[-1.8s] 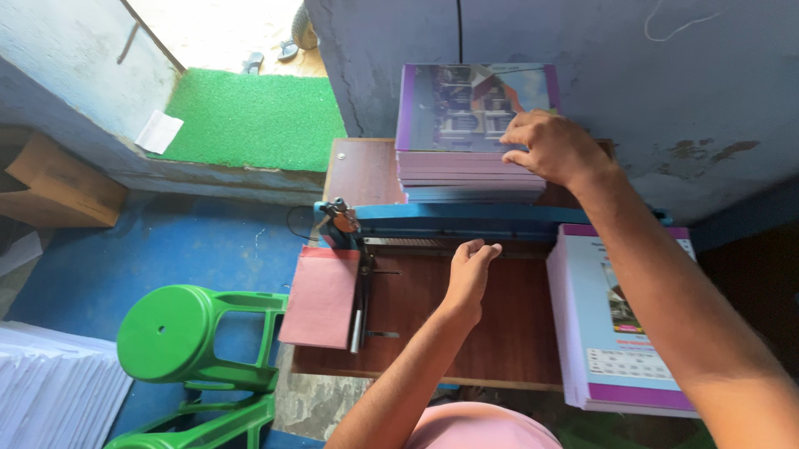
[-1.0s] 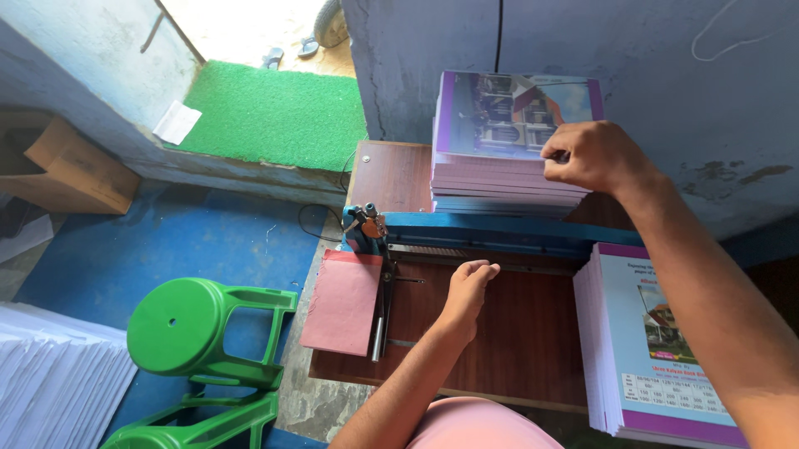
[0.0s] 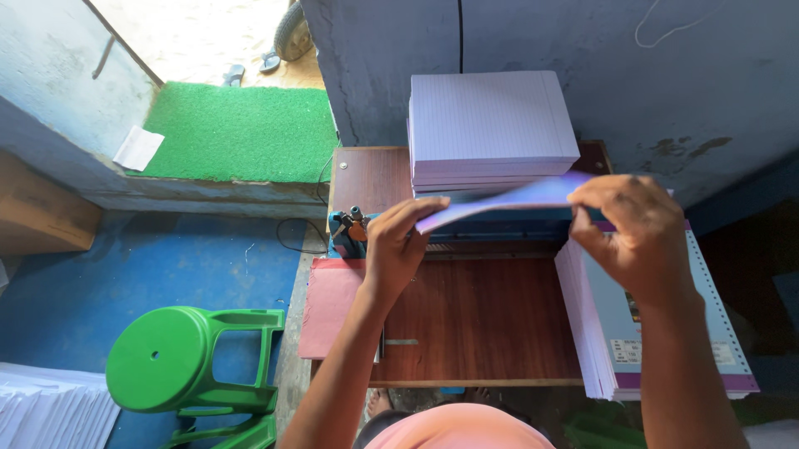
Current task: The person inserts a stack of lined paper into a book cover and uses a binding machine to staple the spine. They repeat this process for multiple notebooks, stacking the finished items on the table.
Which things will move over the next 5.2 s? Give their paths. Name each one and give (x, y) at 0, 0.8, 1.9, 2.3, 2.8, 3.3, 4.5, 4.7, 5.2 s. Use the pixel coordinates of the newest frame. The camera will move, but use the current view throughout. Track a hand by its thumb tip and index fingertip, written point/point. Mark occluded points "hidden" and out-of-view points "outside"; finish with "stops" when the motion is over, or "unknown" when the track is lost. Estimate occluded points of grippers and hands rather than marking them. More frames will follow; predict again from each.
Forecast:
sheaf of lined pages with purple house-picture cover: (502, 200) (463, 274) (466, 275) (466, 276) (467, 275) (469, 276) (462, 300) (459, 298) (457, 287)
left hand: (424, 226)/(439, 205) (399, 280)/(402, 273) (398, 276)/(402, 273) (398, 277)/(402, 266) (399, 275)/(403, 270) (401, 275)/(405, 272) (392, 328)/(409, 317) (396, 322)/(410, 314) (398, 309)/(410, 300)
right hand: (578, 209)/(582, 200) (524, 286)/(522, 276) (524, 278)/(519, 272) (528, 278)/(523, 270) (530, 275)/(524, 277) (541, 277)/(540, 271) (534, 320)/(528, 318) (529, 316)/(522, 315) (523, 307)/(522, 300)

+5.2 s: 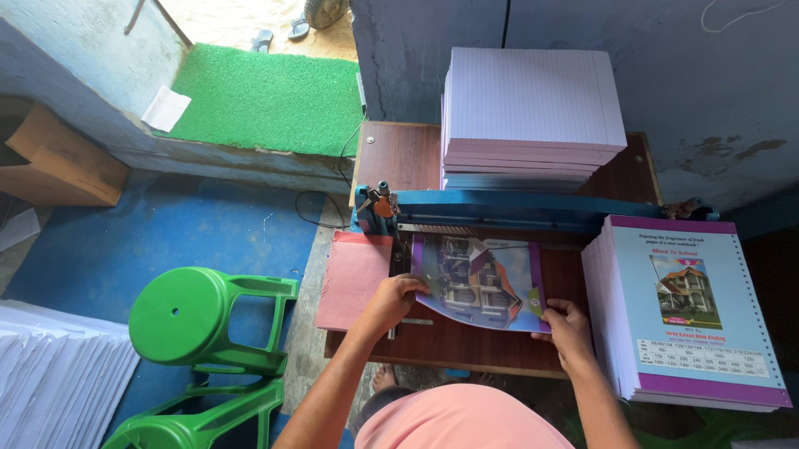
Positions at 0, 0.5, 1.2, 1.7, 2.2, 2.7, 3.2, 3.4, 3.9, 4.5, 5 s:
left hand: (414, 298)/(427, 290) (414, 290)/(427, 283) (461, 312)/(463, 313) (459, 303)/(461, 303) (460, 302)/(456, 302) (458, 304)/(461, 302) (459, 305)/(454, 307) (459, 305)/(456, 306) (460, 302)/(460, 302) (454, 300)/(461, 301) (454, 302)/(460, 307)
right hand: (545, 308)/(544, 301) (539, 287)/(536, 283) (538, 290)/(535, 282) (523, 272)/(527, 269) (521, 272)/(522, 270) (538, 272)/(534, 270) (538, 270)/(536, 268) (536, 268)/(536, 268) (538, 268)/(537, 267) (540, 269)/(535, 268) (541, 294)/(565, 297)

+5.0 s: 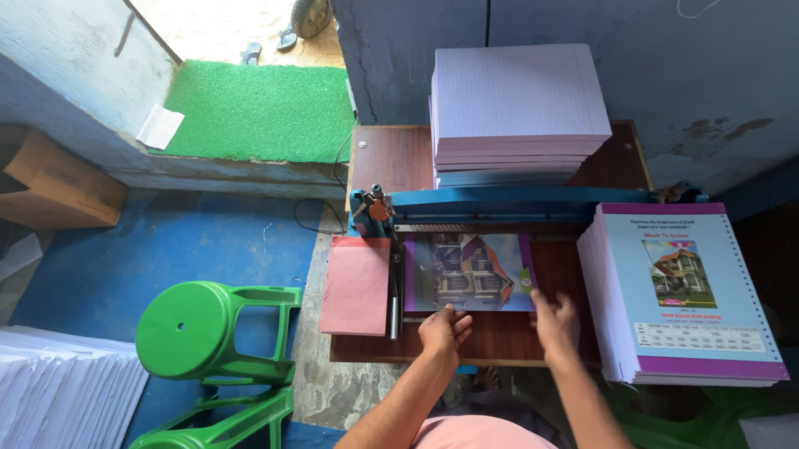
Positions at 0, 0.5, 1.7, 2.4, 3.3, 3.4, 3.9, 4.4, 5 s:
sheaf of lined pages with purple house-picture cover: (468, 272) (477, 280) (515, 257) (681, 282) (700, 279) (699, 278) (717, 276) (734, 270) (753, 272)
left hand: (449, 304)/(455, 309) (449, 318)/(455, 321) (464, 241)/(470, 230) (603, 270)/(590, 264) (617, 269)/(599, 278) (615, 270)/(592, 276) (656, 263)/(592, 241) (659, 262)/(593, 238) (647, 258)/(584, 245)
right hand: (533, 292)/(558, 293) (504, 310)/(496, 317) (555, 257)/(563, 251) (694, 288)/(705, 281) (710, 290)/(734, 282) (710, 290)/(733, 284) (735, 262)/(721, 267) (728, 257)/(718, 256) (732, 244)/(748, 239)

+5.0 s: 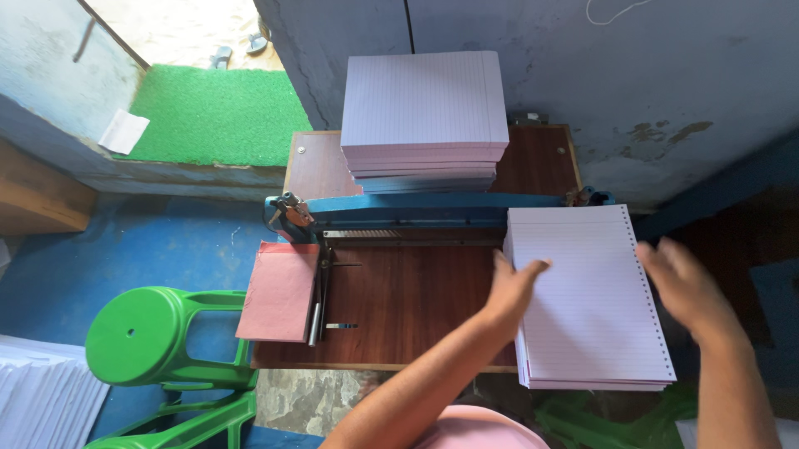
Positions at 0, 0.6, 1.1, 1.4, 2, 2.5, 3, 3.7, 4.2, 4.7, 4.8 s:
sheaf of lined pages with purple house-picture cover: (587, 289) (537, 292) stops
sheaf of white lined pages: (423, 99) (423, 99) (424, 98) (423, 97) (420, 95) (419, 99) (409, 145) (391, 274) (394, 281) (389, 273) (389, 272)
left hand: (546, 266)/(496, 251) (430, 235)/(425, 234) (409, 229)/(414, 229) (410, 227)/(420, 228) (405, 134)/(419, 139) (389, 126)/(400, 133) (363, 183)/(375, 193) (355, 316)/(363, 326) (364, 314)/(372, 321) (360, 299)/(372, 304) (359, 299)/(372, 305)
right hand: (635, 250)/(660, 244) (441, 146)/(443, 131) (436, 141)/(438, 136) (437, 140)/(440, 134) (437, 135)/(440, 131) (438, 127)/(445, 122) (452, 184)/(446, 186) (433, 316)/(428, 316) (430, 312)/(427, 311) (421, 296)/(421, 297) (421, 297)/(421, 298)

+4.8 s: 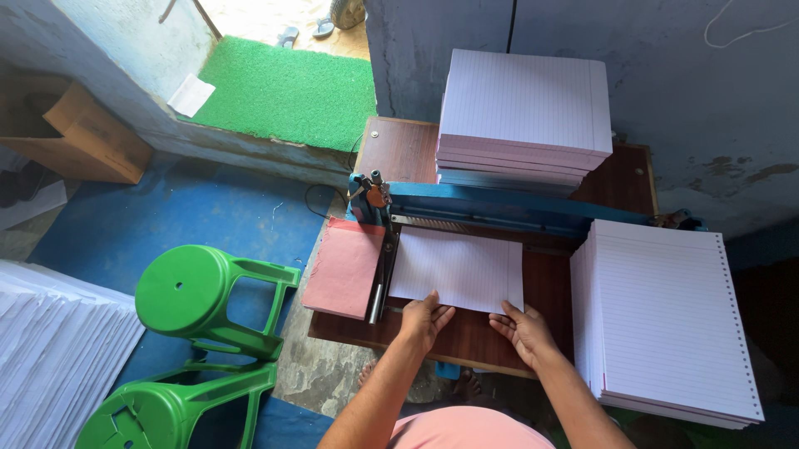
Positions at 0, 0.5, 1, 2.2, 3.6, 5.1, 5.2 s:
sheaf of white lined pages: (457, 268) (455, 269) (457, 269) (458, 268) (461, 268) (486, 276) (490, 270)
left hand: (433, 289)/(442, 297) (433, 287)/(440, 292) (433, 288)/(435, 294) (427, 299)/(434, 302) (430, 297)/(435, 302) (473, 306)/(491, 284) (473, 293)/(493, 273)
right hand: (502, 296)/(498, 298) (512, 302)/(513, 290) (513, 302)/(524, 288) (515, 297)/(517, 281) (518, 302)/(522, 299) (516, 303)/(501, 307) (523, 303)/(508, 301)

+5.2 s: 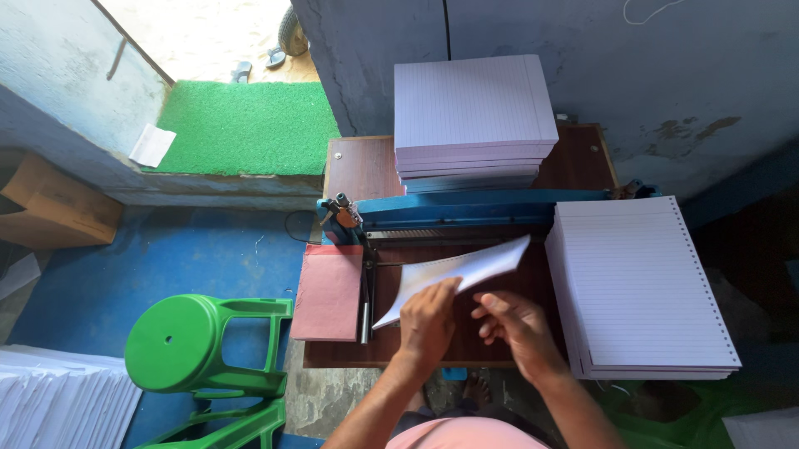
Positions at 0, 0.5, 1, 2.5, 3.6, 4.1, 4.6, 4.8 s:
sheaf of white lined pages: (454, 274) (479, 227) (603, 258) (642, 281) (637, 277) (615, 285) stops
left hand: (443, 300)/(457, 277) (435, 226)/(440, 218) (537, 235)/(536, 233) (594, 256)/(572, 239) (617, 284)/(569, 246) (540, 231)/(515, 219) (483, 229)/(477, 222) (475, 229)/(471, 223)
right hand: (491, 301)/(478, 301) (540, 261)/(534, 254) (666, 272)/(659, 265) (705, 296)/(716, 288) (671, 277)/(687, 263) (616, 181)/(632, 155) (505, 142)/(507, 136) (504, 140)/(507, 136)

